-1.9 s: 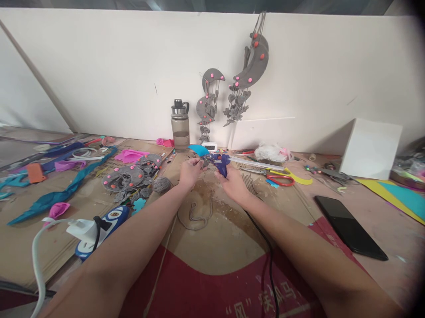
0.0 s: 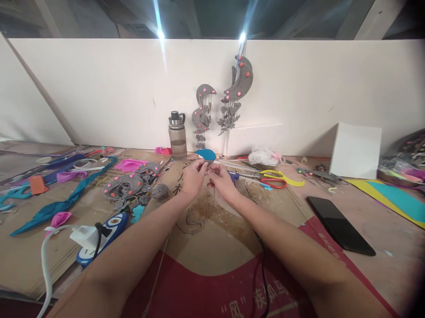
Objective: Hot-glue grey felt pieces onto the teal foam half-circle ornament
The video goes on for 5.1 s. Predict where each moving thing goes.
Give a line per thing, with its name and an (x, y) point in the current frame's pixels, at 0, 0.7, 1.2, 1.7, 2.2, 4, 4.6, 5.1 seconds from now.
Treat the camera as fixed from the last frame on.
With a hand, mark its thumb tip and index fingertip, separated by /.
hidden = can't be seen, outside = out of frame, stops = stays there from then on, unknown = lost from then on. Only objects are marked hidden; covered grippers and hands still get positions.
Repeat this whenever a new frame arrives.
teal foam crescent with grey wrapping: (206, 155) (207, 159) (210, 160) (212, 165) (212, 165) (209, 161) (210, 161) (208, 165)
grey yarn strand: (192, 223) (192, 221) (192, 222) (193, 222) (192, 221) (194, 216) (195, 216) (198, 211)
right hand: (207, 172)/(210, 169) (213, 169)/(212, 170) (215, 168)/(214, 170) (212, 172)/(212, 174) (212, 173)/(211, 175) (221, 168)/(220, 170) (221, 167)/(221, 169) (219, 172)/(218, 173)

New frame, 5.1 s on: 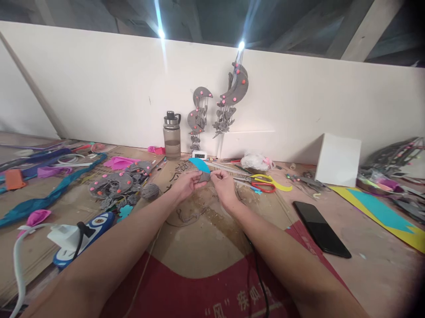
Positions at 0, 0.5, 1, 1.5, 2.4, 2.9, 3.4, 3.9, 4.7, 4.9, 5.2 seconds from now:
teal foam crescent with grey wrapping: (201, 167) (198, 170) (198, 172) (198, 173) (199, 172) (197, 173) (196, 173) (196, 173) (200, 170) (199, 170) (211, 174)
left hand: (203, 172)/(203, 172) (199, 177)/(201, 177) (198, 178)/(199, 177) (199, 178)/(199, 178) (200, 179)/(200, 179) (199, 179)/(200, 179) (199, 180)/(199, 179) (197, 179)/(199, 179) (208, 187)/(198, 180) (208, 187)/(198, 181) (204, 183)/(202, 182)
right hand: (212, 174)/(211, 175) (210, 180)/(208, 181) (209, 181)/(208, 181) (210, 182)/(208, 183) (210, 181)/(208, 182) (208, 180)/(207, 181) (208, 179)/(207, 180) (207, 178)/(204, 181) (209, 177)/(208, 179) (208, 178)/(206, 180) (204, 180)/(202, 182)

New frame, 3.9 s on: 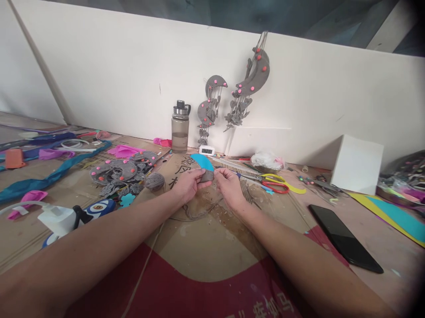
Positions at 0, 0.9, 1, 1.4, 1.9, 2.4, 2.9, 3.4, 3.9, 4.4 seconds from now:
teal foam crescent with grey wrapping: (205, 164) (209, 162) (208, 162) (221, 166) (216, 163) (200, 157) (203, 158) stops
blue hot glue gun: (235, 176) (235, 176) (235, 176) (235, 176) (235, 176) (235, 176) (241, 163) (247, 152) (225, 158) (220, 166)
grey yarn strand: (200, 214) (202, 212) (201, 211) (199, 212) (198, 213) (196, 184) (211, 207) stops
left hand: (205, 171)/(207, 172) (218, 181)/(206, 173) (217, 181)/(206, 174) (213, 175)/(211, 175) (208, 169)/(208, 170) (195, 163)/(198, 166) (196, 163)/(200, 166) stops
right hand: (216, 171)/(213, 175) (219, 170)/(217, 172) (218, 171)/(216, 173) (214, 172)/(210, 174) (211, 176)/(205, 170) (195, 193)/(194, 198) unknown

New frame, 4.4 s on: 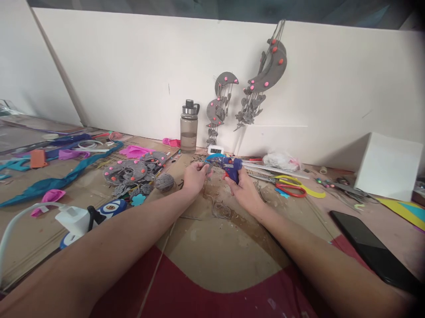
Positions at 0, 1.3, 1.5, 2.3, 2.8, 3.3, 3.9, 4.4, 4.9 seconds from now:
teal foam crescent with grey wrapping: (214, 158) (213, 155) (212, 154) (220, 157) (234, 160) (232, 162) (232, 164) stops
blue hot glue gun: (231, 167) (233, 167) (235, 167) (240, 171) (253, 181) hidden hidden hidden hidden
left hand: (209, 165)/(209, 167) (207, 162)/(208, 163) (207, 161)/(207, 163) (213, 162)/(212, 165) (224, 166)/(221, 166) (226, 169)/(222, 171) (221, 168)/(217, 170) stops
right hand: (228, 177)/(227, 166) (230, 178)/(231, 165) (230, 177)/(231, 165) (238, 178)/(243, 183) (220, 175)/(231, 168) (228, 176)/(225, 174) (228, 178)/(222, 176) (234, 171)/(234, 174) (234, 172)/(233, 176)

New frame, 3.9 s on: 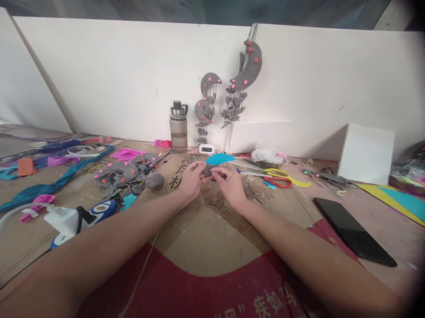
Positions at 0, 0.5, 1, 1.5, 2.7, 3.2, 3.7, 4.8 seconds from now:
teal foam crescent with grey wrapping: (218, 160) (219, 161) (220, 161) (220, 160) (212, 160) (206, 159) stops
left hand: (208, 164)/(205, 166) (209, 164)/(207, 165) (209, 164)/(208, 166) (208, 164)/(210, 166) (216, 173)/(213, 176) (211, 166)/(208, 173) stops
right hand: (215, 173)/(210, 172) (221, 166)/(221, 169) (220, 167)/(220, 171) (221, 166)/(220, 171) (215, 170)/(213, 172) (219, 169)/(218, 165) (221, 168)/(219, 171) (218, 170)/(218, 175)

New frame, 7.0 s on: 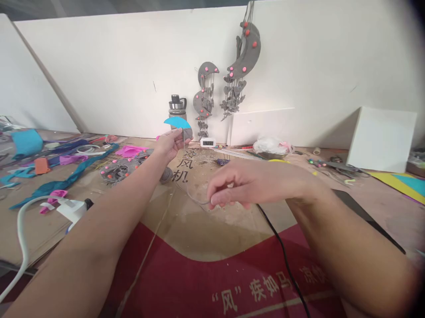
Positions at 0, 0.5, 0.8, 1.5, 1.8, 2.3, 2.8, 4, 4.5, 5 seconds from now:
teal foam crescent with grey wrapping: (179, 124) (169, 117) (164, 124) (162, 127) (166, 123) (157, 128) (160, 128) (163, 123) stops
grey yarn strand: (193, 196) (179, 155) (178, 155) (176, 156) (175, 156) (174, 156) hidden hidden hidden hidden
left hand: (181, 130)/(182, 131) (172, 122)/(173, 123) (168, 127)/(169, 129) (166, 129)/(167, 131) (171, 127)/(172, 131) (161, 129)/(161, 137) (165, 130)/(165, 134) (170, 126)/(170, 132) stops
right hand: (217, 205)/(222, 212) (178, 170)/(177, 175) (166, 167)/(171, 177) (171, 177)/(169, 179) (180, 167)/(179, 164) (178, 172)/(175, 169) (174, 168)/(173, 175) (177, 172)/(176, 172) (179, 172)/(178, 171) (174, 168)/(176, 171)

